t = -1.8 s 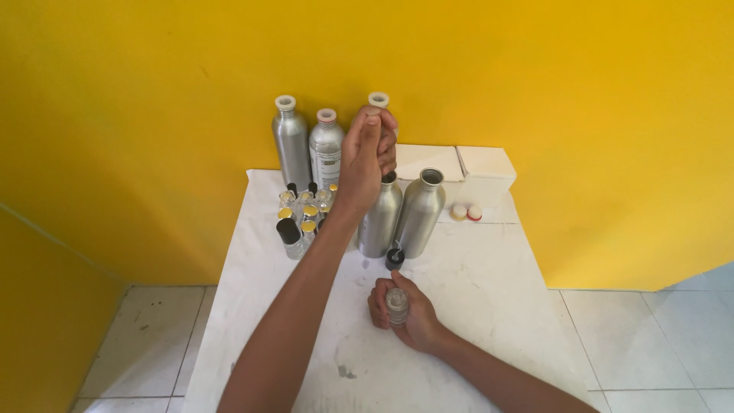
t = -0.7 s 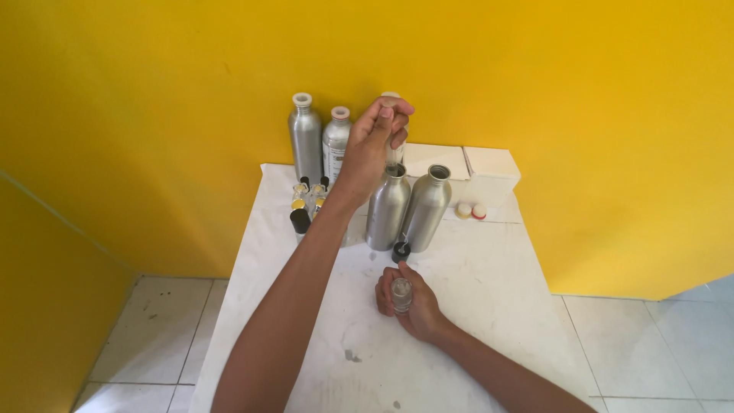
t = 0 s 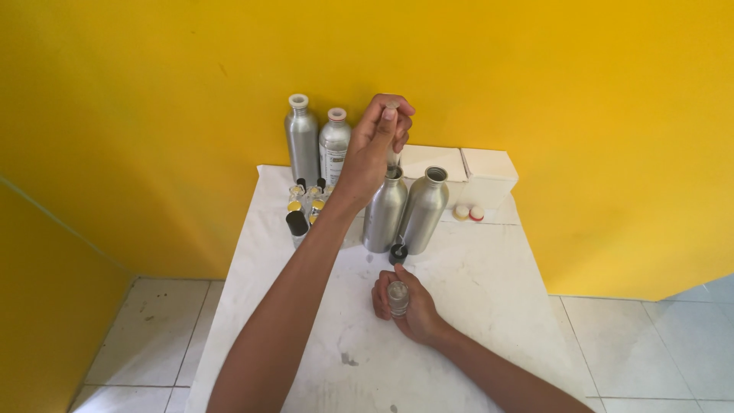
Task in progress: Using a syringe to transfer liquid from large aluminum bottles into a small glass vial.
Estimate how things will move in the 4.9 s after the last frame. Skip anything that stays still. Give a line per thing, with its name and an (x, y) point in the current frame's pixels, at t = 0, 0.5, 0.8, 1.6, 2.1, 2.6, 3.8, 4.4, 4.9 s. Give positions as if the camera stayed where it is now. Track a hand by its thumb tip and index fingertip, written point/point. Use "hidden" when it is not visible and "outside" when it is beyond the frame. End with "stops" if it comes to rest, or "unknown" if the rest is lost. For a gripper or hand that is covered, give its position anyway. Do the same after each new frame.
clear plastic syringe with needle: (392, 140) (376, 119) (369, 186) (380, 231) (388, 247) (390, 252) (402, 286) (393, 272) (394, 271)
left hand: (392, 108)/(410, 115) (367, 95)/(399, 85) (344, 155)/(380, 187) (360, 184)/(383, 226) (379, 195)/(380, 228) (388, 205)/(384, 233) (417, 294)/(425, 271) (403, 281)/(416, 273) (401, 285)/(404, 296)
right hand: (397, 263)/(390, 300) (395, 264)/(388, 300) (399, 260)/(387, 298) (399, 264)/(388, 303) (399, 270)/(388, 310) (399, 273)/(389, 313) (388, 318)/(387, 291) (381, 322)/(379, 276) (421, 268)/(391, 247)

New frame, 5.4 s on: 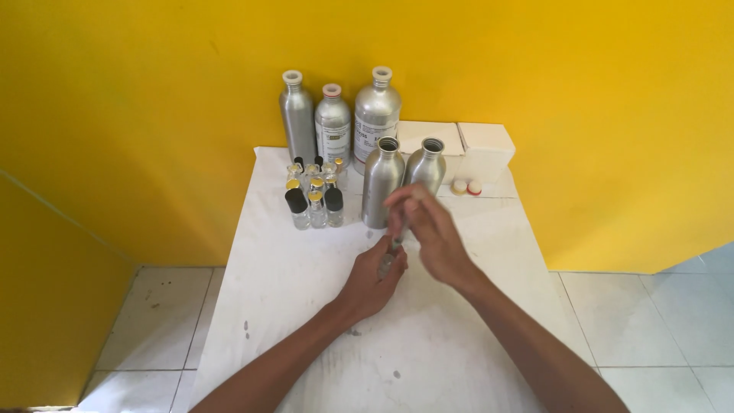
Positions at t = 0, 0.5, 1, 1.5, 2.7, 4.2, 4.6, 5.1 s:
clear plastic syringe with needle: (400, 226) (456, 90) (394, 118) (395, 119) (400, 117) (417, 110) (490, 103) (455, 205)
left hand: (402, 255)/(404, 263) (406, 268)/(402, 267) (404, 273)/(402, 267) (400, 270)/(401, 266) (400, 270)/(401, 267) (405, 280)/(398, 256) (398, 287)/(392, 260) (415, 284)/(404, 265)
right hand: (413, 198)/(385, 202) (480, 74)/(466, 63) (398, 96)/(380, 102) (403, 91)/(382, 103) (405, 89)/(382, 79) (441, 83)/(419, 83) (543, 79)/(518, 71) (506, 171)/(468, 193)

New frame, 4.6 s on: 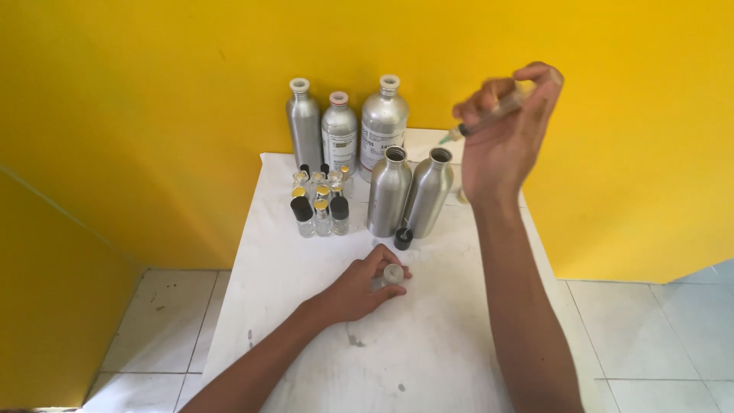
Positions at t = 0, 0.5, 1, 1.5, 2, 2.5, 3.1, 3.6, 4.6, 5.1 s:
clear plastic syringe with needle: (495, 111) (459, 213) (458, 222) (454, 227) (453, 230) (452, 232) (448, 233) (447, 230) (448, 220) (448, 221)
small clear glass vial: (390, 276) (400, 279) (401, 282) (403, 286) stops
left hand: (400, 293)/(394, 266) (417, 291)/(407, 272) (421, 291)/(409, 274) (420, 293)/(408, 278) (420, 295)/(412, 280) (422, 296)/(413, 280) (422, 296)/(413, 281) (421, 299)/(410, 281) stops
right hand: (549, 88)/(523, 80) (511, 179)/(472, 200) (504, 176)/(482, 218) (492, 184)/(478, 222) (485, 188)/(477, 224) (483, 189)/(476, 224) (475, 194)/(470, 226) (480, 190)/(460, 224) (468, 186)/(442, 197) (474, 185)/(448, 191)

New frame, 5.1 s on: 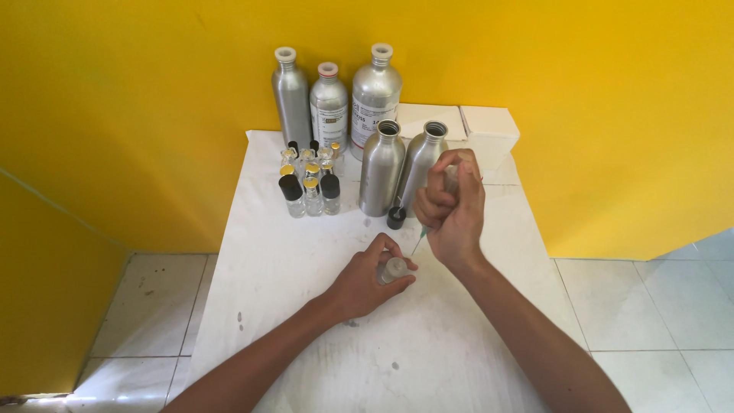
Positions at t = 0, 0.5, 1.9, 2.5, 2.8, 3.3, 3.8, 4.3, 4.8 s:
clear plastic syringe with needle: (442, 197) (433, 202) (431, 210) (415, 202) (434, 272) stops
black vial cap: (396, 217) (396, 217) (396, 217) (396, 217) (396, 217) (399, 220) (393, 227) (419, 232) (454, 269)
left hand: (413, 281)/(397, 261) (419, 288)/(405, 267) (419, 286)/(404, 265) (414, 287)/(398, 265) (413, 287)/(397, 264) (394, 292)/(409, 271) (402, 299)/(406, 276) (407, 298)/(402, 271) (409, 298)/(399, 275)
right hand: (469, 160)/(442, 166) (457, 167)/(426, 173) (464, 169)/(434, 204) (417, 204)/(395, 181) (421, 244)/(427, 221) (395, 232)/(411, 217) (394, 242)/(403, 219) (408, 246)/(422, 223) (438, 282)/(442, 260)

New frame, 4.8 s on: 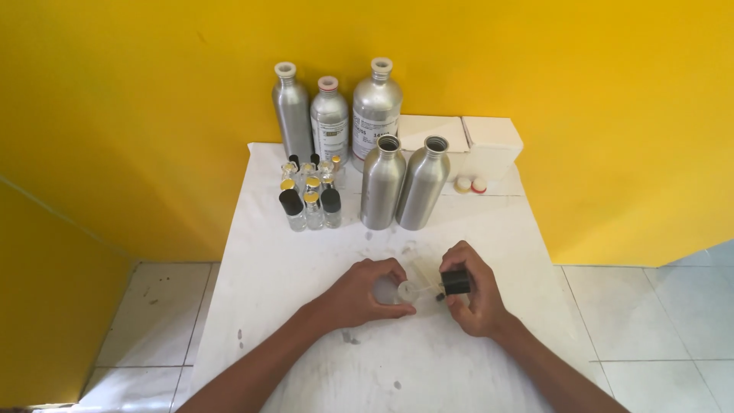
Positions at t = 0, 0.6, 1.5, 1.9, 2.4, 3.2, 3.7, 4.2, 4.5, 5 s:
black vial cap: (455, 281) (455, 280) (417, 280) (411, 287) stops
right hand: (439, 294)/(443, 271) (443, 293)/(442, 271) (417, 307)/(413, 263) (418, 308)/(413, 277) (428, 312)/(418, 286) (424, 309)/(416, 282) (419, 308)/(412, 284) (423, 304)/(415, 281) (411, 300)/(420, 280) (404, 306)/(419, 271)

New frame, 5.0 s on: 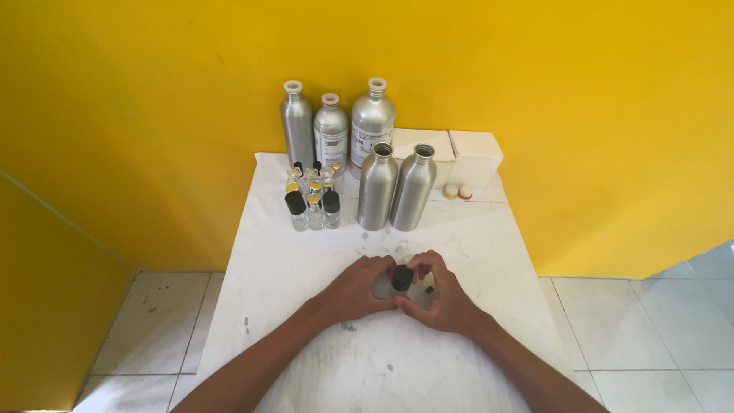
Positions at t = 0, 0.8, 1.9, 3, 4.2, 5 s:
small clear glass vial: (389, 287) (390, 286) (444, 212) (435, 206) (434, 205) (432, 200)
black vial cap: (401, 278) (404, 278) (457, 197) (441, 190) stops
glass vial with black cap: (331, 210) (331, 210) (331, 210) (331, 210) (335, 225) (356, 235)
left hand: (404, 304)/(394, 277) (403, 304)/(393, 279) (397, 292)/(394, 251) (341, 224)/(337, 189) (337, 228)/(342, 212) (367, 245)/(366, 219)
right hand: (396, 299)/(410, 267) (392, 297)/(400, 274) (444, 213)/(452, 200) (425, 215)/(440, 203) (426, 214)/(440, 202) (443, 207)/(461, 184)

